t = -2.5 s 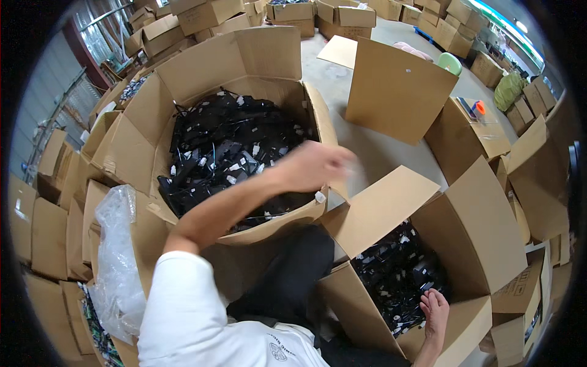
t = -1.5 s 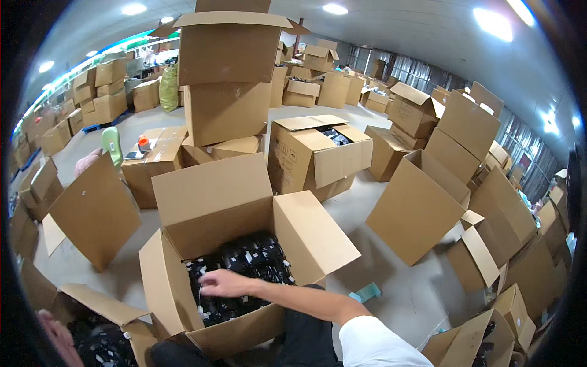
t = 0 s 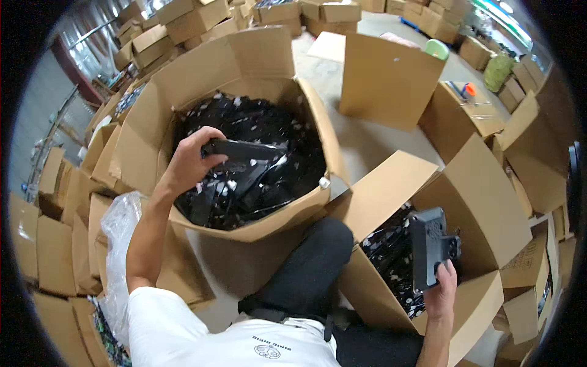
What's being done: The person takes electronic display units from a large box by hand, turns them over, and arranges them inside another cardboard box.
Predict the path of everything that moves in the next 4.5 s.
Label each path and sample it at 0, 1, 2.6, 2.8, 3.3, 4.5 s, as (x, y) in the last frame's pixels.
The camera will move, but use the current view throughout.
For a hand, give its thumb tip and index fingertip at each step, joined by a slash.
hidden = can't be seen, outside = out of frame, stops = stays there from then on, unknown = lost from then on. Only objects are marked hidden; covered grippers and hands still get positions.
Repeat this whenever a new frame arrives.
black display unit with cables: (429, 249) (399, 265) (410, 233) (411, 228) hidden hidden
black display unit with cables: (242, 150) (371, 247) hidden hidden hidden hidden
left hand: (224, 163)/(223, 144) (364, 237)/(384, 233) (418, 229)/(414, 223) (415, 233)/(412, 223) (413, 237)/(409, 225) (198, 170)/(193, 157)
right hand: (440, 264)/(435, 250) (406, 293)/(405, 275) (425, 259)/(429, 254) (423, 258)/(433, 247) (414, 250)/(417, 242) (396, 258)/(400, 241)

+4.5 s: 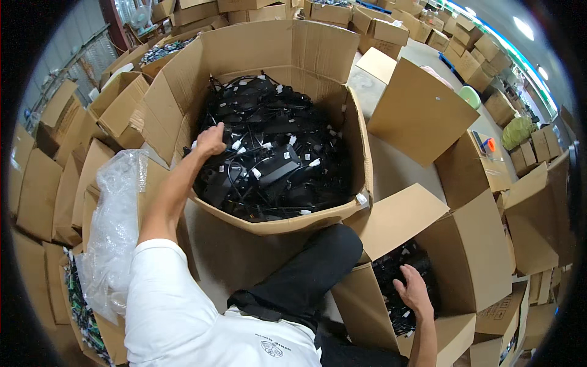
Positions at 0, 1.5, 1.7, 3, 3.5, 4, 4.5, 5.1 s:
black display unit with cables: (277, 168) (275, 169) (286, 147) (446, 263) (447, 237) (391, 240) hidden hidden
left hand: (225, 145)/(223, 129) (269, 156)/(267, 153) (277, 136)/(277, 133) (453, 240)/(452, 239) (450, 246)/(446, 243) (399, 244)/(391, 244) (409, 252)/(393, 239) (280, 174)/(267, 162)
right hand: (399, 284)/(406, 269) (433, 236)/(429, 226) (442, 240)/(439, 229) (494, 289)/(493, 286) (448, 279)/(442, 275) (426, 270)/(427, 268) (400, 285)/(406, 277) (397, 305)/(402, 296)

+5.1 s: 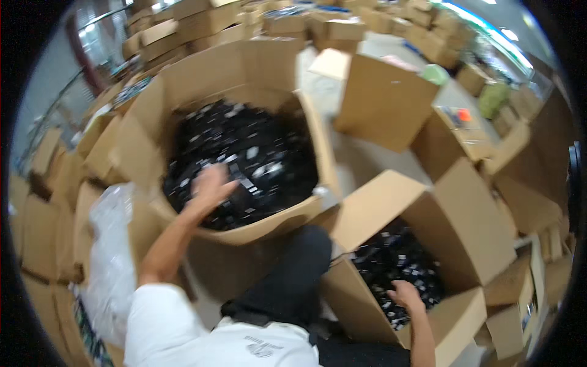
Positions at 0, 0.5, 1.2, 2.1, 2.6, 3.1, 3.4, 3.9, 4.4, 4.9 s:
black display unit with cables: hidden hidden (267, 138) (456, 238) (422, 244) (369, 294) (368, 279) (430, 248) (411, 250) (379, 250)
black display unit with cables: hidden hidden hidden (397, 261) (368, 298) hidden hidden hidden hidden hidden
left hand: (234, 189)/(221, 181) (176, 182)/(171, 182) (279, 76)/(283, 88) (381, 259)/(392, 256) (376, 283)/(379, 285) (367, 273)/(372, 287) (358, 291)/(367, 268) (429, 218)/(432, 202) (389, 212)/(390, 212) (399, 219)/(403, 213)
right hand: (386, 291)/(390, 282) (376, 293)/(380, 289) (384, 244)/(389, 235) (493, 251)/(471, 240) (430, 274)/(432, 275) (368, 326)/(369, 325) (383, 344)/(380, 307) (429, 280)/(445, 248) (412, 254)/(406, 255) (354, 256)/(351, 259)

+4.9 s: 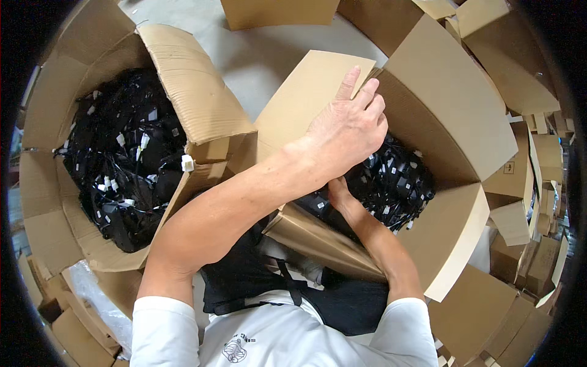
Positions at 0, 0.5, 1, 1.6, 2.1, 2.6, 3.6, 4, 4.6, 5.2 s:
black display unit with cables: (354, 159) (330, 153) (330, 161) stops
black display unit with cables: hidden hidden hidden hidden hidden (124, 225) (344, 169) (452, 164) hidden hidden
black display unit with cables: hidden hidden hidden hidden hidden hidden (124, 181) (129, 192) (445, 153) (444, 199)
left hand: (370, 130)/(373, 117) (331, 132)/(328, 117) (322, 126)/(322, 112) (131, 152)/(125, 136) (140, 205)/(116, 196) (104, 210)/(105, 187) (108, 194)/(98, 193) (112, 223)/(93, 199) (423, 169)/(427, 156) (429, 172)/(423, 161)
right hand: (325, 165)/(325, 167) (321, 163)/(323, 172) (345, 148)/(350, 149) unknown

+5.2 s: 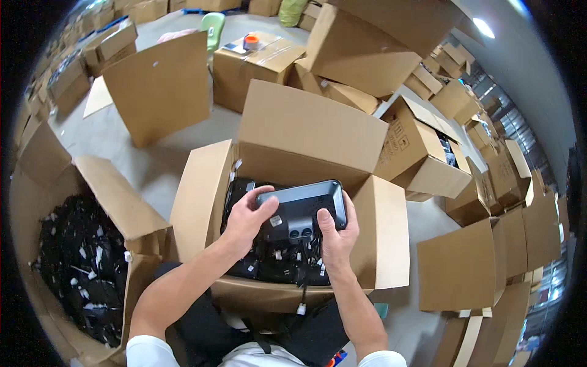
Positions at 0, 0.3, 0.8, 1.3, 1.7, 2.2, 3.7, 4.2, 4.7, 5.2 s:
black display unit with cables: (302, 209) (288, 218) (293, 160) (267, 245) (246, 241) (250, 231) hidden hidden hidden hidden
black display unit with cables: hidden hidden hidden hidden hidden hidden hidden hidden (133, 278) (38, 210)
left hand: (276, 199)/(276, 194) (259, 194)/(265, 198) (297, 226)/(298, 211) (247, 215)/(246, 216) (234, 217)/(240, 208) (241, 237)/(252, 218) (67, 277)/(67, 274) (130, 280)/(124, 275) (138, 278)/(127, 274) unknown
right hand: (320, 211)/(333, 190) (296, 216)/(315, 197) (330, 169)/(324, 163) (278, 255)/(276, 254) (240, 251)/(253, 256) (243, 239)/(255, 242) (333, 241)/(338, 236) (287, 239)/(286, 226) (255, 258)/(252, 245) (169, 275)/(164, 247)

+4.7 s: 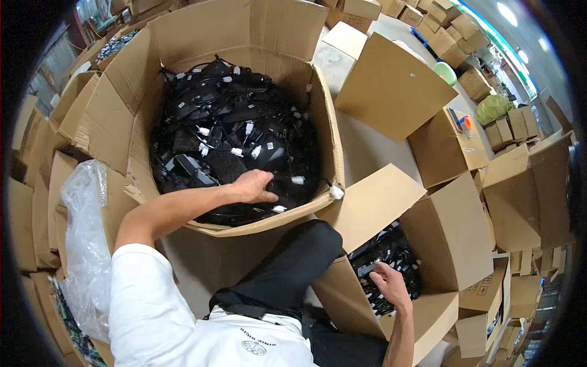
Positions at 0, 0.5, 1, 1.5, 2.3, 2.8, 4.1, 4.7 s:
black display unit with cables: (268, 191) (370, 92) (447, 184) (404, 241) (405, 246) hidden hidden hidden
black display unit with cables: hidden (322, 143) (316, 252) (409, 284) (422, 292) (407, 280) (461, 276) (363, 304)
left hand: (275, 196)/(264, 182) (349, 58)/(350, 65) (443, 157)/(436, 151) (401, 206)/(401, 214) (402, 245)/(401, 237) (398, 297)/(412, 265) (445, 284)/(455, 259) (377, 274)/(381, 277)
right hand: (373, 274)/(377, 263) (354, 239)/(358, 216) (340, 264)/(342, 242) (407, 280)/(420, 274) (408, 307)/(422, 288) (406, 283)/(423, 266) (464, 288)/(461, 274) (375, 297)/(365, 301)

